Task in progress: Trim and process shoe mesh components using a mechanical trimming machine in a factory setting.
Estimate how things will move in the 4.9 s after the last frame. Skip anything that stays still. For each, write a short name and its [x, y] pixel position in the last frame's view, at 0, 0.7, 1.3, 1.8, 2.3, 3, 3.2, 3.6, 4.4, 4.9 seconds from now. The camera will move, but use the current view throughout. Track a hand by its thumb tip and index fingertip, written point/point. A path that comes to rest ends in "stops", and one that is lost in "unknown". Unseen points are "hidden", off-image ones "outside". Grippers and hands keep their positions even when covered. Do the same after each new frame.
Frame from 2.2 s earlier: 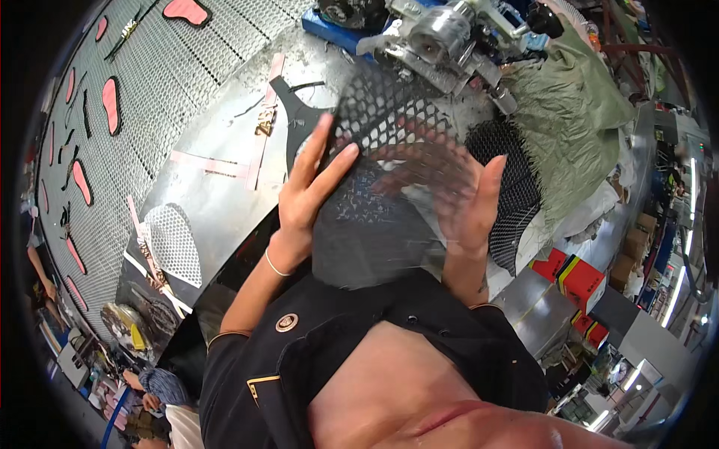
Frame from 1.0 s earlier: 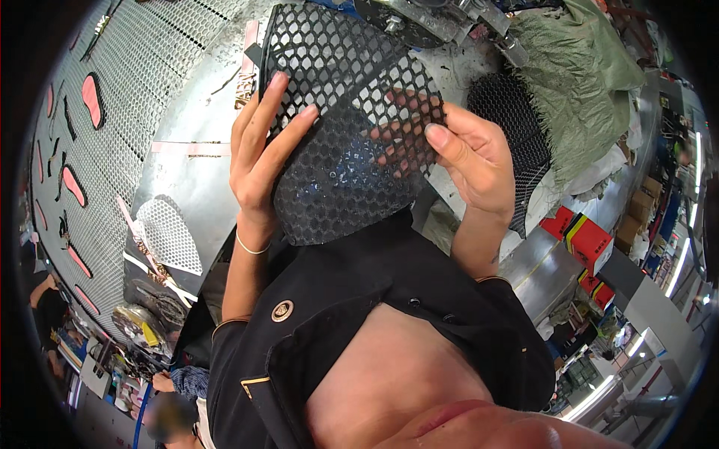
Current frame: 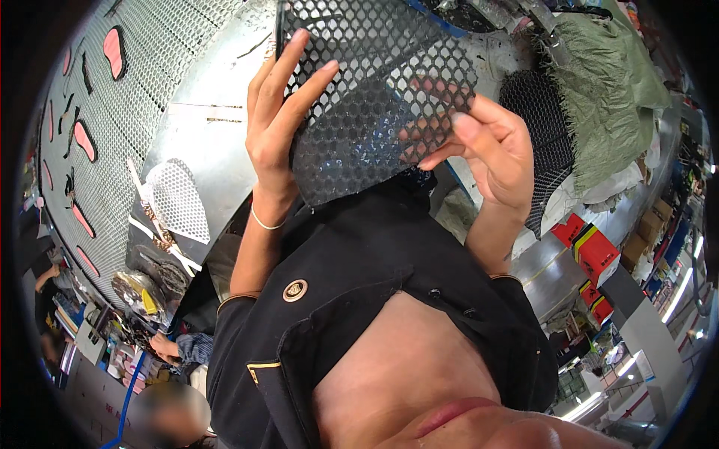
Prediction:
black mesh shoe upper: [371, 95] [494, 111] [512, 96] [378, 47] [355, 47] [341, 89] [342, 96] [347, 102] hidden outside
left hand: [328, 102]/[331, 65] [459, 70]/[456, 117] [452, 18]/[476, 76] [347, 57]/[354, 83] [375, 88]/[417, 146] [344, 127]/[344, 91] [343, 125]/[341, 89] [341, 127]/[344, 88] [163, 41]/[149, 6] outside
right hand: [455, 122]/[423, 100] [504, 150]/[502, 129] [553, 109]/[540, 97] [474, 52]/[469, 41] [555, 82]/[543, 66] [548, 104]/[415, 62] [545, 102]/[414, 66] [533, 94]/[415, 64] [465, 84]/[439, 57] [444, 94]/[431, 83]

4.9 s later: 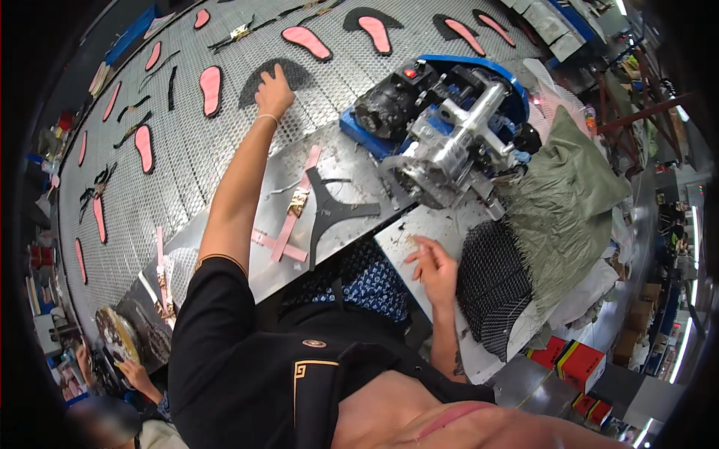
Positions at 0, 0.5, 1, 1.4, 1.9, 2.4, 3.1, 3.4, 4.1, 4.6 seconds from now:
black mesh shoe upper: [273, 81] [315, 47] stops
black mesh shoe upper: hidden hidden hidden hidden hidden [497, 269] [530, 275] [489, 298] [439, 277] [437, 274]
pink insole with black edge: [307, 43] [311, 36] [314, 26] [302, 57] [308, 40] [329, 65] stops
left hand: [284, 92]/[277, 66] [341, 53]/[316, 36] [327, 50]/[294, 31] [300, 86]/[281, 61] [323, 67]/[285, 48] [300, 124]/[272, 88] [444, 318]/[489, 284] [460, 303]/[492, 288] [420, 256]/[426, 258] [415, 224]/[435, 253]
right hand: [423, 249]/[414, 240] [413, 261]/[408, 257] [412, 260]/[406, 257] [413, 258]/[407, 256] [411, 261]/[405, 257] [489, 268]/[513, 262] [527, 306]/[524, 286] [484, 309]/[476, 287] [482, 291]/[488, 260] [478, 291]/[468, 281]

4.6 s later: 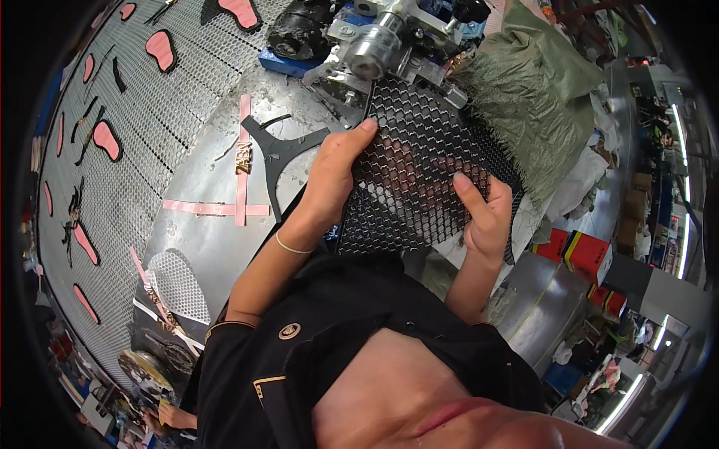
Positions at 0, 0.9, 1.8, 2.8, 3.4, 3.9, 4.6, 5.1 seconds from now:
black mesh shoe upper: [410, 168] [352, 187] [404, 194] [314, 164] [245, 199] [274, 209] [286, 235] [292, 257]
left hand: [369, 120]/[401, 147] [319, 186]/[331, 175] [376, 124]/[407, 153] [324, 203]/[364, 237] [256, 223]/[254, 191] [277, 245]/[273, 226] [283, 265]/[281, 251] [286, 237]/[293, 217]
right hand: [460, 176]/[447, 169] [414, 172]/[408, 169] [447, 232]/[448, 211] [411, 158]/[405, 155] [341, 213]/[304, 206] [381, 187]/[325, 192] [345, 213]/[332, 202] [382, 244]/[359, 169]

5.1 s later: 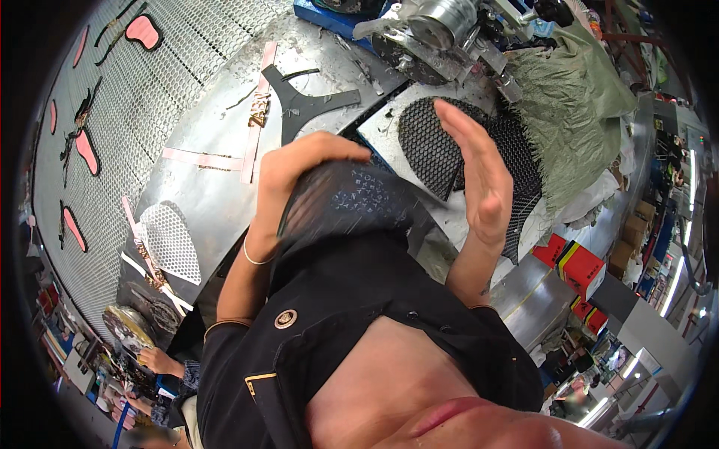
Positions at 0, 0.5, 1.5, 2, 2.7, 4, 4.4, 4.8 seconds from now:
black mesh shoe upper: [351, 204] [464, 157] [383, 112] [324, 100] [339, 156] [313, 150] [316, 147] [206, 57]
left hand: [347, 179]/[361, 155] [425, 105]/[417, 157] [383, 153]/[392, 185] [336, 130]/[385, 151] [324, 185]/[322, 153] [299, 180]/[292, 147] [302, 177]/[296, 145] [179, 69]/[186, 37]
right hand: [487, 200]/[449, 118] [492, 181]/[486, 167] [465, 104]/[460, 96] [474, 117]/[460, 108] [483, 141]/[392, 138] [397, 151]/[381, 164] [393, 156]/[381, 165] [425, 130]/[399, 123]

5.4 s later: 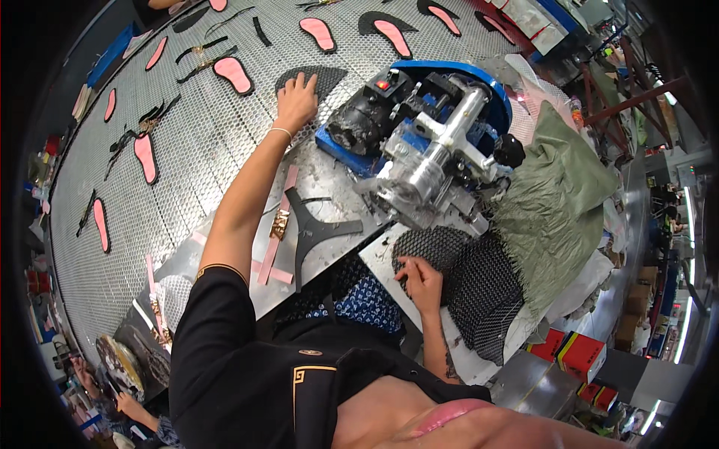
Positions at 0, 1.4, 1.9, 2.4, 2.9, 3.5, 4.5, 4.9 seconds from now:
black mesh shoe upper: [310, 82] [296, 68] [296, 68] [296, 68] hidden hidden hidden hidden
black mesh shoe upper: [433, 249] [433, 249] [433, 249] [472, 283] [471, 321] [403, 328] [364, 329] [370, 340]
pink insole with black edge: [318, 34] [312, 56] [310, 93] [310, 93] hidden hidden hidden hidden
left hand: [312, 96]/[313, 77] [333, 69]/[293, 49] [259, 172]/[239, 137] [323, 257]/[332, 236] [405, 310]/[412, 280] [390, 318]/[383, 295] [345, 353]/[356, 347] [345, 359]/[351, 357]
right hand: [408, 263]/[401, 260] [408, 264]/[401, 261] [420, 266]/[439, 251] [482, 286]/[494, 275] [466, 344]/[464, 317] [489, 349]/[472, 289] [452, 288]/[435, 277] [441, 347]/[426, 313]

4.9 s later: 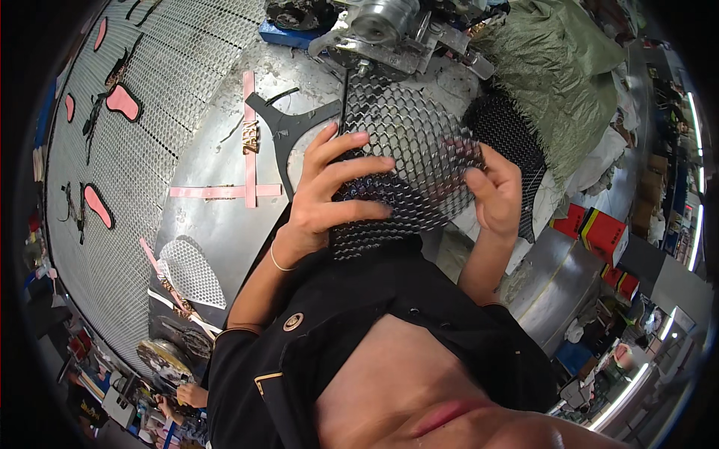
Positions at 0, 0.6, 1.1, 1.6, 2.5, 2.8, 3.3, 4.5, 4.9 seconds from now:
black mesh shoe upper: [399, 166] [439, 159] [411, 137] [364, 157] [415, 164] [343, 136] [355, 171] [320, 161] [250, 200]
left hand: [375, 215]/[381, 211] [396, 115]/[422, 152] [355, 92]/[388, 122] [355, 184]/[363, 186] [357, 90]/[396, 127] [294, 117]/[319, 140] [376, 205]/[392, 236] [325, 195]/[350, 210] [287, 220]/[309, 199]
right hand: [481, 176]/[453, 145] [498, 180]/[487, 157] [480, 132]/[464, 113] [430, 104]/[426, 100] [487, 202]/[482, 182] [418, 142]/[423, 145] [417, 127]/[422, 123] [379, 113]/[383, 85] [313, 218]/[307, 184]

